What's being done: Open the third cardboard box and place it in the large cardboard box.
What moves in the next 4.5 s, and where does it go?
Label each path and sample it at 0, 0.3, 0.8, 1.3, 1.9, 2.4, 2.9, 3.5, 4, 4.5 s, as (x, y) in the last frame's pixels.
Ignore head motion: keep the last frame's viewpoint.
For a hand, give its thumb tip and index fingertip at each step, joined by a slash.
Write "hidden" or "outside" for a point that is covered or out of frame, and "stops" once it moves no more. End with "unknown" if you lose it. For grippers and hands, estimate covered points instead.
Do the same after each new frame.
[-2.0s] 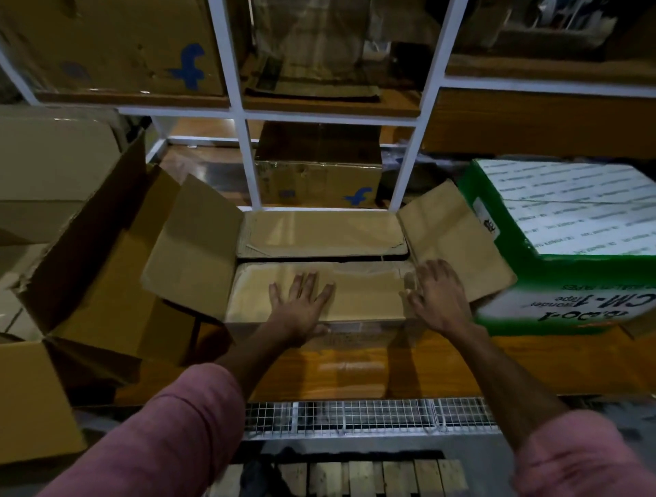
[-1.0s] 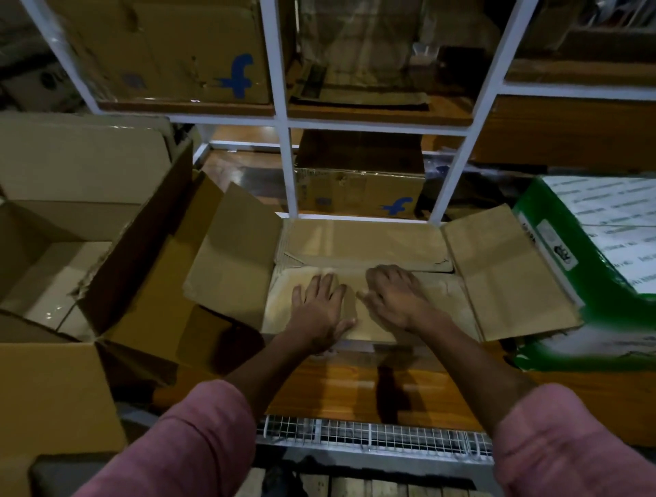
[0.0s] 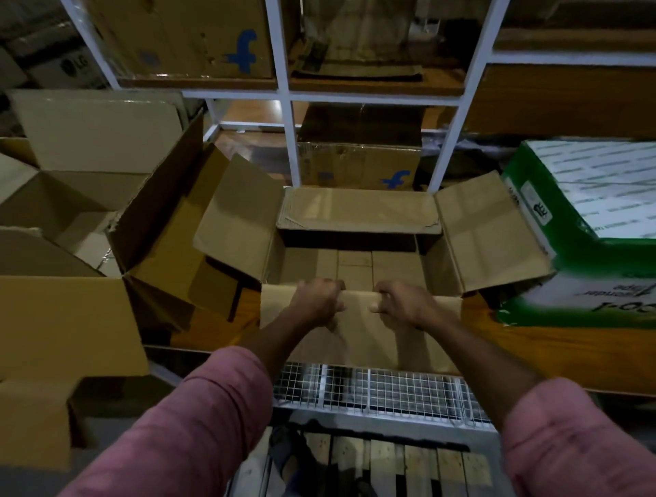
plain brown cardboard box: (357, 268) (355, 271) (357, 277) (351, 269) (354, 265) (359, 263) (359, 267) (355, 267) (357, 261) (393, 182)
left hand: (344, 304)/(340, 292) (344, 300)/(340, 293) (346, 296)/(338, 302) (350, 262)/(337, 234) (339, 225)/(329, 189) (342, 243)/(333, 210) (326, 315)/(304, 289) (316, 338)/(296, 290) (306, 311)/(281, 290) (310, 268)/(270, 230)
right hand: (371, 307)/(374, 298) (371, 304)/(373, 300) (372, 299)/(378, 311) (352, 256)/(360, 215) (348, 219)/(355, 191) (361, 247)/(368, 219) (402, 314)/(407, 305) (405, 347)/(425, 303) (412, 326)/(435, 306) (494, 290)/(539, 244)

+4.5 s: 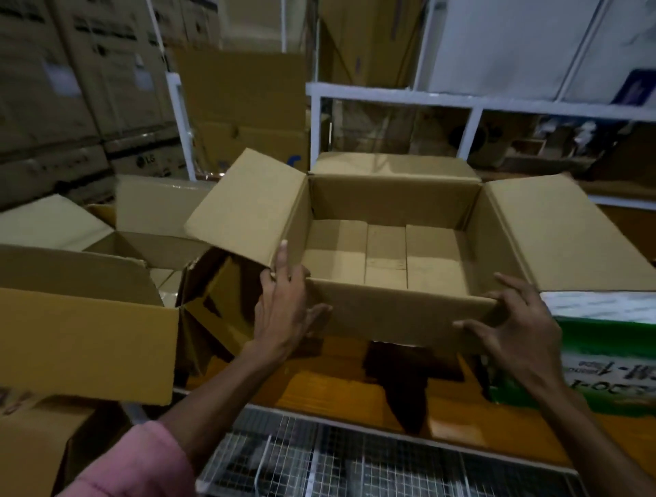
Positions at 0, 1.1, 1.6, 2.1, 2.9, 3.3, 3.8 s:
plain brown cardboard box: (390, 254) (114, 147) (137, 207) (151, 232) (148, 258) (156, 260) (156, 260)
left hand: (330, 304)/(306, 275) outside (37, 215)/(23, 195) (50, 222)/(42, 209) (48, 238)/(51, 243) (81, 225)/(88, 209) (188, 235)/(193, 197)
right hand: (459, 330)/(485, 298) (119, 182)/(155, 153) (113, 221)/(156, 204) (131, 206)/(156, 204) (111, 245)/(125, 252) (111, 232)/(137, 208) (187, 215)/(223, 191)

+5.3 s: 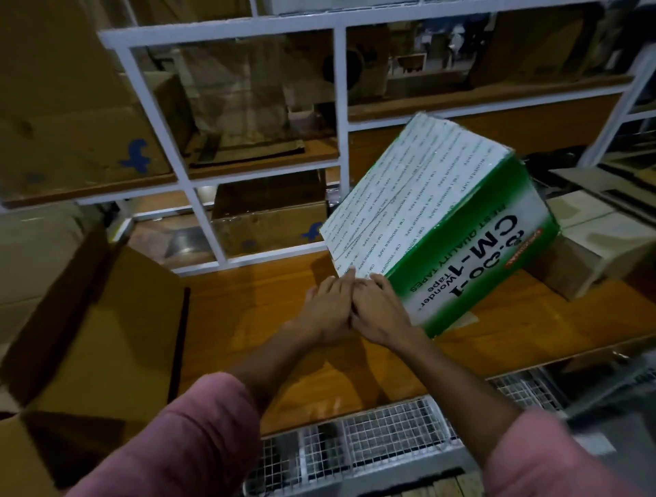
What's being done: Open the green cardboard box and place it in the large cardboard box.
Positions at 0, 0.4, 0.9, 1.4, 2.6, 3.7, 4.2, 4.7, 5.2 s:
green and white tape box: (441, 225) (364, 273) (289, 280) (292, 310) (318, 306) (342, 324) (333, 298) (315, 290) (326, 270)
left hand: (359, 320)/(351, 266) (346, 270)/(324, 218) (297, 280)/(269, 222) (251, 320)/(222, 287) (315, 287)/(307, 286) (332, 305)/(319, 286) (307, 250)/(281, 212) (306, 241)/(277, 210) (319, 217)/(310, 211)
right hand: (342, 307)/(342, 291) (348, 287)/(345, 285) (360, 269)/(407, 228) (302, 287)/(311, 258) (407, 269)/(409, 260) (409, 269)/(408, 265) (323, 245)/(317, 203) (316, 232)/(311, 224) (317, 228)/(314, 219)

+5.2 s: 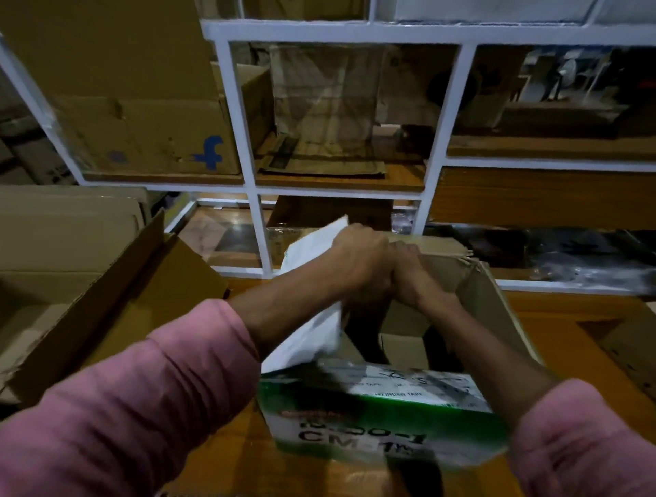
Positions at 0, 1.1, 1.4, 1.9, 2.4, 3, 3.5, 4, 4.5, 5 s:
green and white tape box: (387, 354) (365, 370) (384, 411) (377, 420) (365, 406) (362, 392) (351, 370) (364, 312) outside outside
left hand: (389, 272)/(378, 261) (278, 290)/(275, 288) (331, 254)/(302, 275) (338, 416)/(324, 398) (301, 425)/(286, 370) (309, 445)/(280, 364) (315, 435)/(294, 358) (286, 338)/(249, 240) outside outside
right hand: (379, 275)/(377, 263) (362, 291)/(382, 308) (382, 260)/(386, 265) (393, 431)/(389, 411) (437, 430)/(441, 379) (434, 434)/(469, 366) (427, 398)/(456, 346) (457, 317)/(525, 246) (222, 175)/(307, 14) outside

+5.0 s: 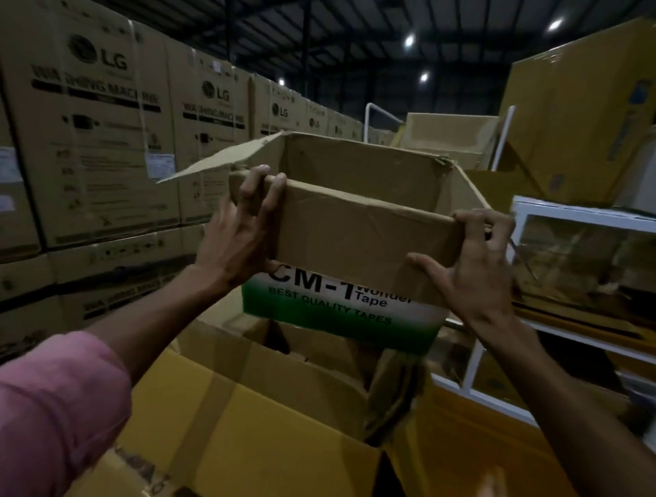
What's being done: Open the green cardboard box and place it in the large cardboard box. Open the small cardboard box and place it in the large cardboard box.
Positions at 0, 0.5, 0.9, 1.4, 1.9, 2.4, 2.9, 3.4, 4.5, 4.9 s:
green and white tape box: (354, 244) (309, 292) (292, 310) (288, 324) (280, 329) (291, 327) (282, 327) (305, 324) stops
left hand: (282, 267)/(278, 180) (252, 322)/(255, 247) (231, 339)/(245, 269) (193, 350)/(241, 311) (208, 346)/(238, 325) (232, 318)/(219, 303) (230, 318)/(217, 317) (398, 359)/(402, 329) outside outside
right hand: (413, 254)/(456, 215) (342, 306)/(373, 281) (308, 333)/(342, 309) (316, 349)/(340, 341) (316, 354)/(342, 362) (318, 350)/(338, 362) (318, 351)/(336, 376) (405, 354)/(421, 345) outside outside

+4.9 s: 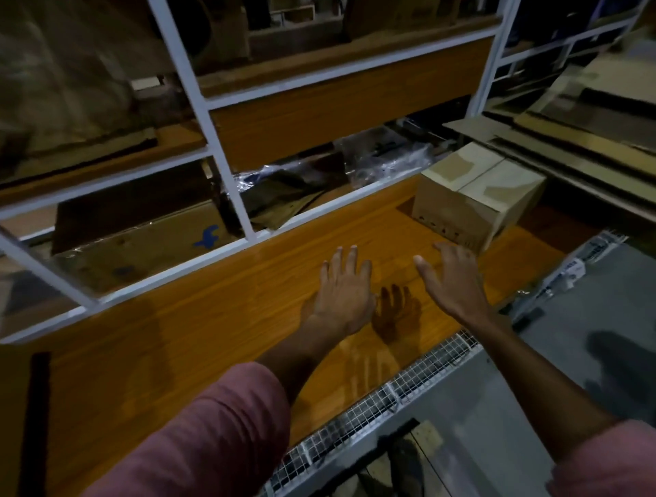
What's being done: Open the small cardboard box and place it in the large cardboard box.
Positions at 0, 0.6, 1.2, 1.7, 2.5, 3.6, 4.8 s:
small cardboard box: (478, 195) (490, 177) (430, 182) (302, 259) (219, 327) (191, 315) (214, 347)
left hand: (379, 289)/(367, 254) (448, 227)/(439, 202) (408, 223)/(397, 202) (270, 290)/(260, 280) (194, 339)/(161, 306) (150, 326)/(127, 309) (217, 351)/(191, 331)
right hand: (418, 257)/(432, 246) (462, 208)/(469, 188) (399, 229)/(400, 205) (266, 319)/(266, 291) (246, 322)/(252, 264) (243, 291)/(254, 273) (239, 349)/(242, 316)

